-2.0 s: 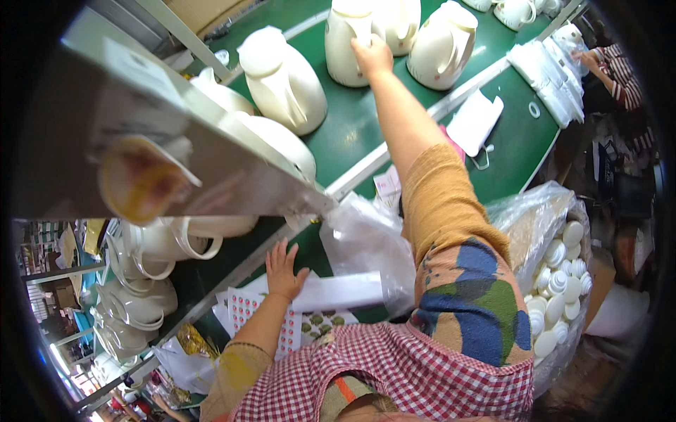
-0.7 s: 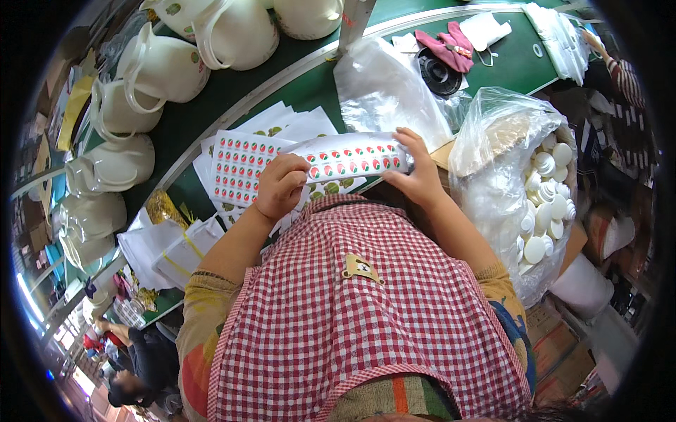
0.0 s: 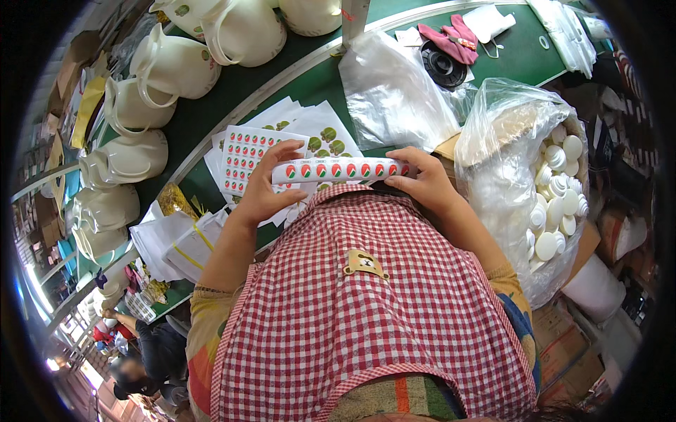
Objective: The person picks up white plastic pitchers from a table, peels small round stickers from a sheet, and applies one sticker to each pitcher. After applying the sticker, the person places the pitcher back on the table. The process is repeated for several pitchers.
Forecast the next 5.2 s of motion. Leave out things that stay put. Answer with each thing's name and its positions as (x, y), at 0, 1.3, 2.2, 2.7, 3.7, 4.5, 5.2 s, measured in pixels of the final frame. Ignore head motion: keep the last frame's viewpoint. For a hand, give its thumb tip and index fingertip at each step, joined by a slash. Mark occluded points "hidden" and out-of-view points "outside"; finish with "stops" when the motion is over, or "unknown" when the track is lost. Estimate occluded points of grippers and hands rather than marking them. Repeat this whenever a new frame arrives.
folded strip of red round stickers: (340, 171) (357, 173) stops
left hand: (305, 195)/(296, 148) (330, 177)/(323, 168) (326, 184)/(323, 165) (328, 183)/(325, 177) (339, 179)/(334, 176) (340, 183)/(338, 175) (337, 179)/(333, 173)
right hand: (389, 183)/(389, 157) (392, 167)/(392, 162) (367, 175)/(365, 162) (355, 181)/(355, 169) (352, 180)/(354, 172) (357, 182)/(363, 174) (362, 178)/(370, 170)

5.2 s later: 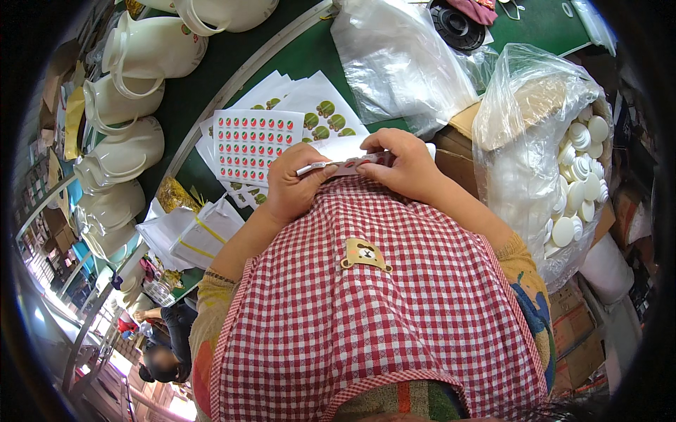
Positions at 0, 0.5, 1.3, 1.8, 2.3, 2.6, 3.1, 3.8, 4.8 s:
folded strip of red round stickers: (354, 156) (349, 153) (348, 162) (345, 164) (345, 163) (346, 164) (349, 155) (345, 165) (342, 150)
left hand: (334, 169)/(328, 163) (325, 165)/(320, 162) (316, 162)/(309, 165) (312, 162)/(306, 165) (303, 162)/(299, 162) (300, 161)/(297, 161) (312, 159)/(306, 161) (313, 171)/(309, 166) (316, 173)/(323, 166)
right hand: (363, 166)/(372, 156) (370, 164)/(379, 153) (378, 159)/(384, 149) (377, 158)/(388, 150) (386, 162)/(393, 155) (385, 162)/(394, 156) (381, 173)/(379, 133) (361, 171)/(366, 160) (357, 185)/(347, 183)

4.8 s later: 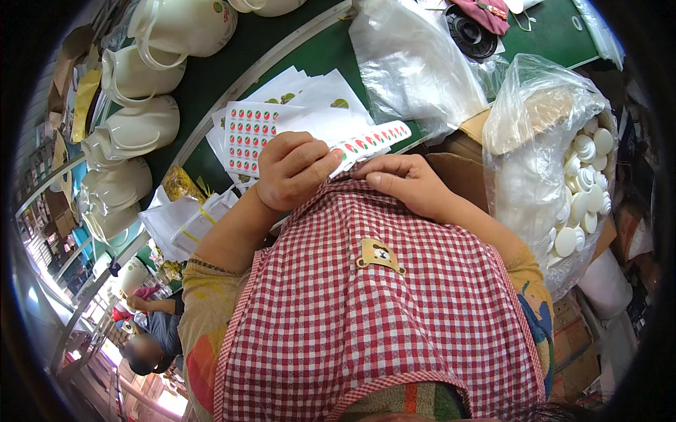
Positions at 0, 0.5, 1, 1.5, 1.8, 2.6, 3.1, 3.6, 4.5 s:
folded strip of red round stickers: (357, 142) (365, 150) (365, 149) (363, 143) (361, 146) (370, 135) (369, 101) (394, 92) (377, 148)
left hand: (330, 164)/(338, 156) (348, 150)/(349, 144) (349, 145)/(355, 144) (348, 138)/(353, 146) (351, 146)/(354, 143) (333, 135)/(339, 127) (283, 100)/(271, 79) (372, 161)/(358, 111) (346, 121)/(348, 117)
right hand: (369, 179)/(359, 177) (369, 163)/(369, 138) (372, 151)/(374, 137) (369, 154)/(372, 139) (368, 151)/(374, 140) (391, 142)/(395, 128) (401, 130)/(401, 129) (376, 118)/(375, 112) (386, 130)/(393, 123)

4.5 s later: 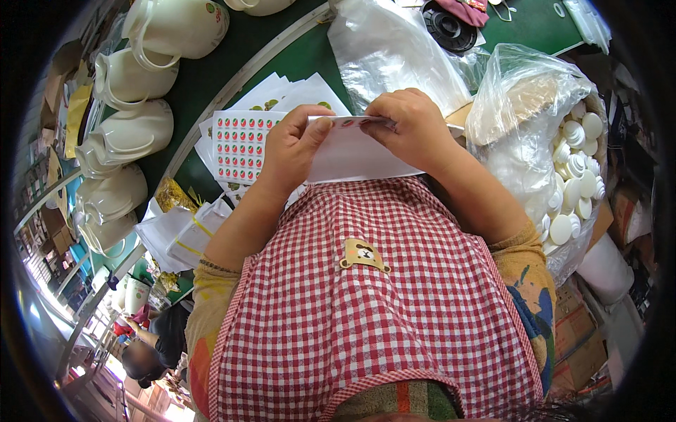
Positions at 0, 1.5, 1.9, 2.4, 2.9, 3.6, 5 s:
folded strip of red round stickers: (359, 146) (349, 156) (350, 154) (355, 153) (358, 151) (353, 144) (352, 132)
left hand: (327, 121)/(330, 117) (330, 139)/(328, 136) (334, 140)/(333, 138) (337, 138)/(336, 134) (335, 139)/(335, 137) (323, 138)/(320, 136) (278, 138)/(279, 125)
right hand: (367, 127)/(374, 121) (349, 147)/(355, 140) (356, 141)/(358, 128) (361, 142)/(365, 134) (367, 142)/(370, 137) (375, 140)/(376, 126) (414, 116)/(398, 118)

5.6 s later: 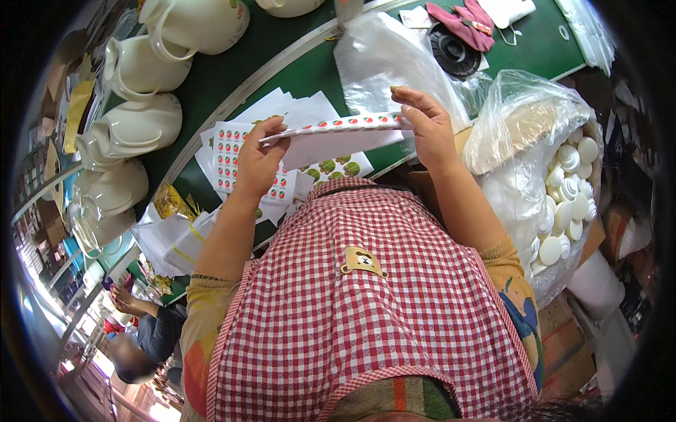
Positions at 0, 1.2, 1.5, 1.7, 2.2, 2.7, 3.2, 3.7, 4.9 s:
folded strip of red round stickers: (338, 137) (300, 91) (311, 83) (328, 85) (339, 119) stops
white plastic lidded pitcher: hidden hidden hidden hidden hidden outside (473, 12) (382, 140) (352, 197)
left hand: (286, 142)/(283, 123) (286, 146)/(291, 126) (308, 145)/(306, 120) (308, 156)/(295, 122) (300, 128)/(292, 126) (270, 127)/(261, 116) (431, 81)/(418, 31) (320, 146)/(331, 133) (304, 168)/(323, 143)
right hand: (402, 108)/(395, 92) (414, 58)/(407, 57) (322, 124)/(322, 121) (335, 128)/(334, 118) (387, 77)/(386, 65) outside (437, 29)/(448, 11) (473, 143)/(476, 53) (433, 214)/(405, 199)

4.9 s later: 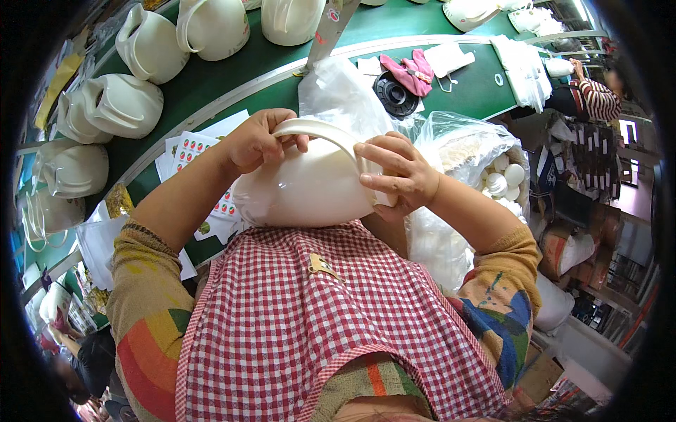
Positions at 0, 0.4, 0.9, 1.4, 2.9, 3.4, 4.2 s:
white plastic lidded pitcher: (312, 181) (305, 178) (283, 177) (283, 170) (254, 92) stops
left hand: (273, 157)/(291, 139) (272, 189)/(296, 176) (267, 208)/(282, 197) (264, 206)/(272, 193) (250, 133)/(241, 126) (241, 119)/(234, 111) (240, 117)/(232, 111)
right hand: (377, 202)/(358, 174) (364, 179)/(362, 134) (345, 188)/(348, 146) (331, 182)/(335, 139) (328, 144)/(328, 137) stops

